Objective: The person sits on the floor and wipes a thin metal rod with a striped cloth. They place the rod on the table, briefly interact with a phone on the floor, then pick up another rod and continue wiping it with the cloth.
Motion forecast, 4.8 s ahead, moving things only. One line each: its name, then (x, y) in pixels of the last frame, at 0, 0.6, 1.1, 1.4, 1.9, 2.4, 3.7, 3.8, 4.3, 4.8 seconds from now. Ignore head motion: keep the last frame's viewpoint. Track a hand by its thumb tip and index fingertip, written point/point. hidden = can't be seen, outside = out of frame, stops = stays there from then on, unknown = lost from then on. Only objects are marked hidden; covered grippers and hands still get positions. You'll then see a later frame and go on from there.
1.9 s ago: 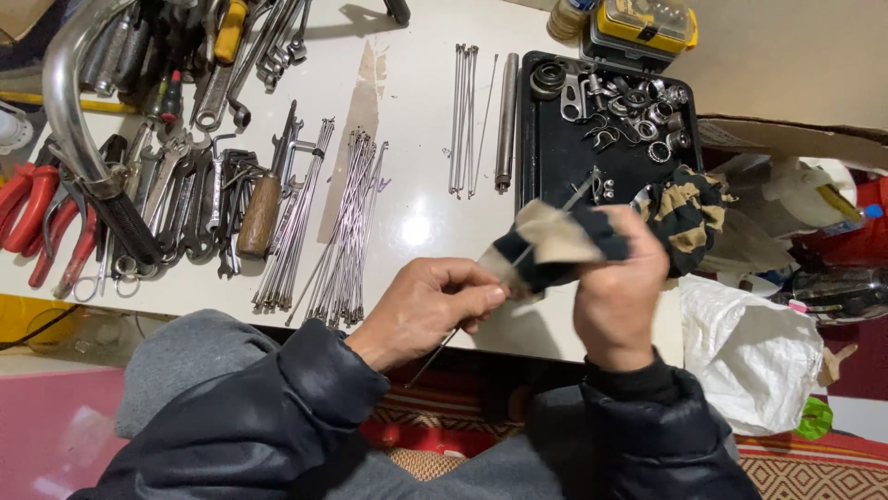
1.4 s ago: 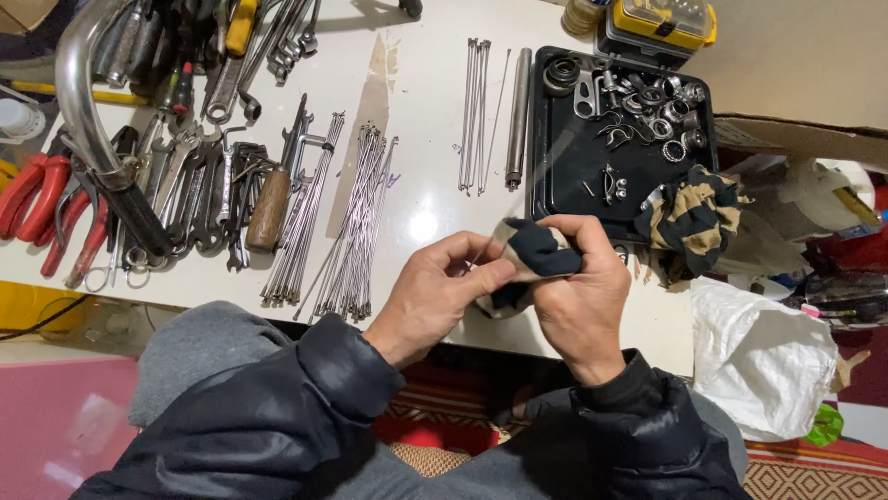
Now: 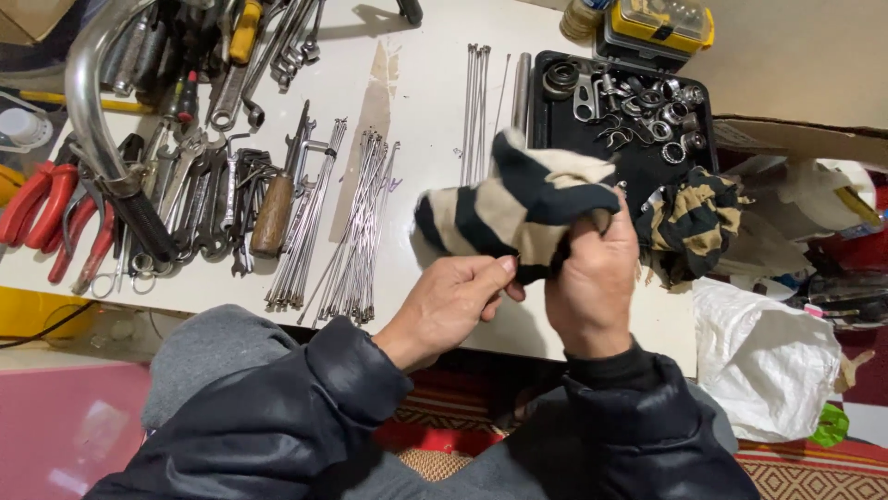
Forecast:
black and beige striped cloth: (520, 206) (499, 238) (550, 213) (517, 225) (578, 223) (571, 223) (561, 217) (552, 223) (560, 214) (559, 217)
thin metal spoke rod: (551, 233) (527, 207) (549, 231) (547, 211) (551, 228) (554, 235) (547, 229) (545, 233) (550, 250) (536, 256)
left hand: (508, 259)/(518, 294) (489, 256)/(491, 298) (507, 267)/(512, 304) (504, 254)/(510, 291) (512, 255)/(512, 284) (510, 264)/(509, 288) (507, 266)/(492, 284) (506, 265)/(496, 289) (516, 277)/(513, 304) (504, 278)/(515, 297)
right hand: (575, 192)/(559, 195) (502, 243)/(509, 236) (582, 188)/(583, 180) (544, 224)/(544, 212) (608, 188)/(608, 189) (612, 192)/(611, 182) (595, 194)/(594, 181) (570, 204)/(574, 193) (603, 195)/(601, 187) (613, 189)/(616, 178)

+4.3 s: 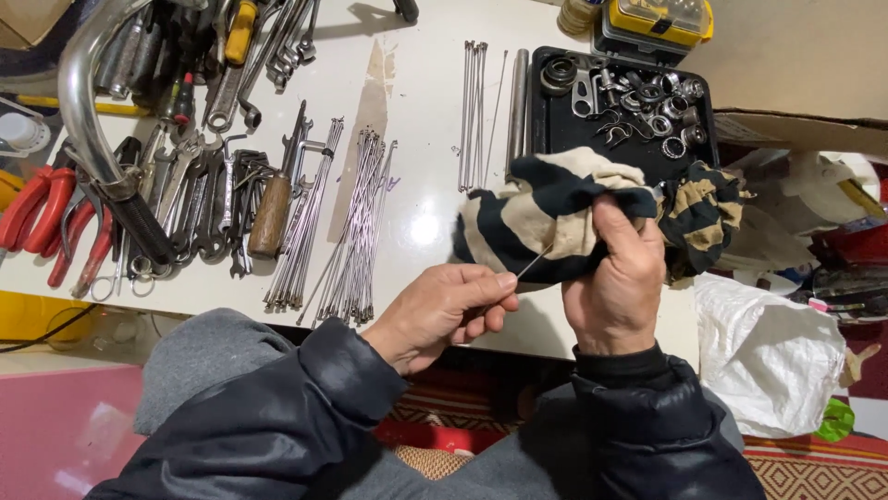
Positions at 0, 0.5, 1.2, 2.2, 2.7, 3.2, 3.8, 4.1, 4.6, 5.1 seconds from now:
black and beige striped cloth: (558, 212) (557, 215) (558, 223) (566, 223) (573, 226) (571, 221) (571, 225) (546, 232) (576, 221) (539, 241)
thin metal spoke rod: (548, 249) (534, 256) (509, 295) (522, 290) (525, 298) (523, 296) (528, 298) (537, 258) (528, 283) (540, 242)
left hand: (513, 276)/(511, 303) (502, 277)/(513, 297) (518, 313)/(500, 314) (501, 322)/(511, 332) (504, 340)/(502, 336) (505, 344)/(495, 333) (504, 346)/(500, 337) (505, 312)/(500, 305) (498, 321)/(508, 325) (504, 302)/(501, 293)
right hand: (601, 193)/(599, 185) (611, 186)/(614, 176) (601, 199)/(604, 179) (625, 190)/(626, 167) (635, 187)/(639, 170) (630, 185)/(635, 168) (634, 187)/(634, 166) (581, 206)/(580, 187) (617, 190)/(622, 174) (557, 214)/(567, 196)

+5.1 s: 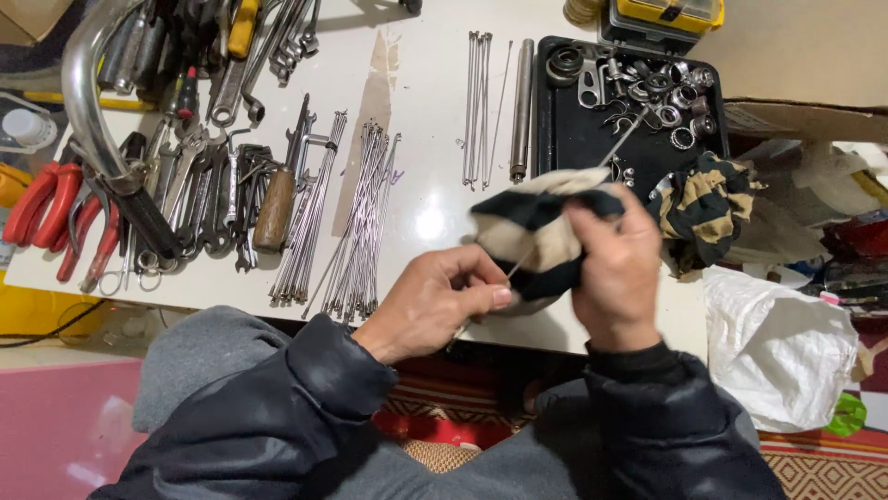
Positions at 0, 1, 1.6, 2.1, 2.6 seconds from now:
black and beige striped cloth: (544, 232) (572, 238) (627, 243) (646, 243) (627, 236)
thin metal spoke rod: (545, 233) (549, 246) (458, 191) (474, 116) (473, 115)
left hand: (509, 294)/(506, 285) (509, 307)/(518, 308) (471, 165)/(470, 169) (481, 128)/(472, 135) (477, 127)/(466, 140)
right hand: (562, 204)/(572, 186) (566, 218)/(570, 201) (651, 210)/(647, 188) (675, 217)/(669, 202) (652, 212)/(648, 193)

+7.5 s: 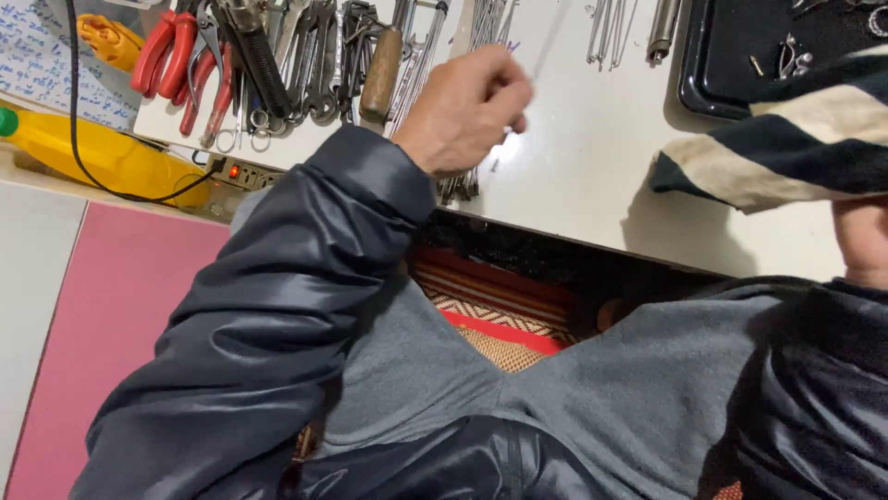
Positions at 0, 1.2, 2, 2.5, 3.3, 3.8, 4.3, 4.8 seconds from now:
black and beige striped cloth: (791, 143) (859, 66) (821, 66) (790, 41) (728, 89) (808, 54) (799, 47) (721, 86)
thin metal spoke rod: (529, 86) (801, 97) (793, 67) (813, 41) (826, 6) (789, 38) (809, 53) (801, 28)
left hand: (526, 86)/(522, 104) (651, 181)/(645, 200) (648, 127)/(663, 139) (657, 127)/(673, 135) (662, 100)/(677, 100) (649, 95)/(668, 86) (659, 132)/(677, 150) (647, 115)/(651, 108)
right hand: outside/(886, 122) outside outside outside (735, 44)/(746, 23) outside outside (800, 34)/(807, 10)

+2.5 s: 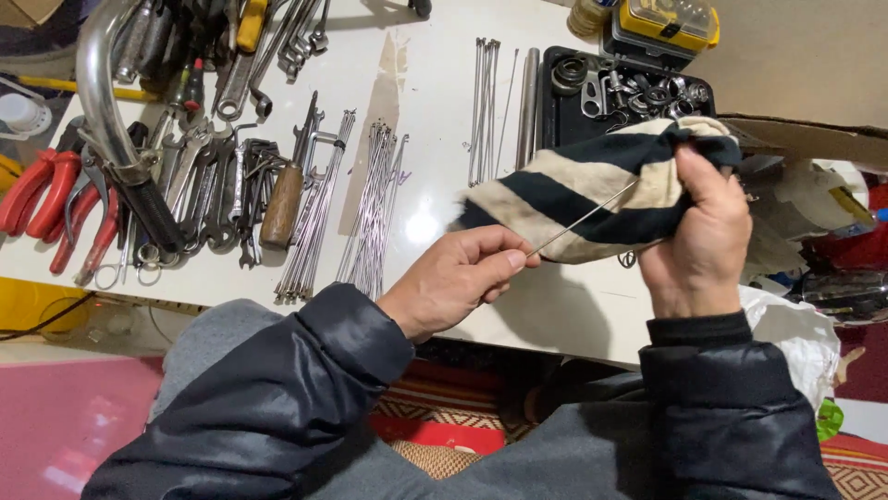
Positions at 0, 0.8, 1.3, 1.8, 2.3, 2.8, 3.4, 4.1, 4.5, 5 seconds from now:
black and beige striped cloth: (604, 190) (566, 228) (614, 204) (610, 195) (564, 222) (529, 246) (553, 245) (522, 262) (619, 199) (569, 218)
thin metal spoke rod: (615, 196) (617, 174) (598, 196) (615, 204) (607, 184) (594, 176) (606, 183) (599, 182) (604, 202) (601, 196)
left hand: (521, 257)/(535, 261) (522, 234)/(535, 232) (510, 233)/(523, 227) (523, 261)/(540, 273) (515, 244)/(518, 235) (505, 244)/(516, 239) (503, 250)/(515, 247) (497, 247)/(505, 236) (508, 259)/(514, 248) (503, 256)/(521, 255)
right hand: (675, 152)/(683, 130) (565, 197)/(569, 182) (650, 171)/(646, 158) (678, 157)/(677, 144) (607, 190)/(608, 172) (542, 217)/(548, 196) (552, 211)/(562, 193) (523, 225)/(528, 211) (670, 163)/(671, 149) (613, 186)/(616, 170)

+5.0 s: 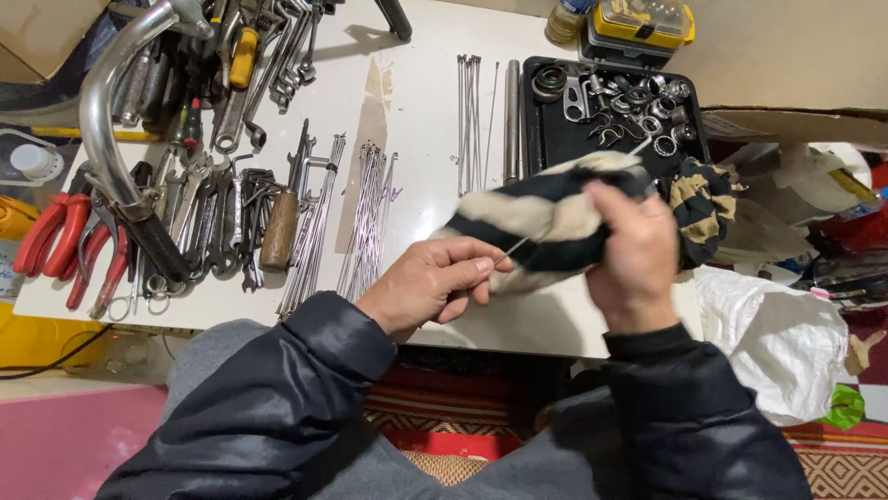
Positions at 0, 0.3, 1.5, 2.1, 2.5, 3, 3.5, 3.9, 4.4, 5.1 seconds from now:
black and beige striped cloth: (548, 222) (592, 216) (571, 214) (545, 277) (563, 258) (582, 221) (514, 240) (562, 211) (560, 208) (576, 210)
thin metal spoke rod: (576, 199) (578, 211) (461, 243) (456, 246) (451, 251) (499, 230) (541, 204) (554, 217) stops
left hand: (487, 263)/(505, 261) (491, 267)/(506, 269) (467, 243)/(477, 239) (468, 243)/(478, 239) (465, 246)/(477, 242) (458, 239)/(475, 234) (484, 253)/(493, 244) (490, 262)/(505, 258) (491, 263)/(503, 260) (485, 266)/(499, 266)
right hand: (587, 188)/(588, 173) (601, 190)/(613, 175) (570, 196)/(575, 181) (578, 220)/(575, 216) (566, 232)/(547, 224) (613, 209)/(611, 192) (517, 225)/(513, 210) (589, 186)/(586, 175) (611, 180)/(612, 171) (597, 185)/(601, 170)

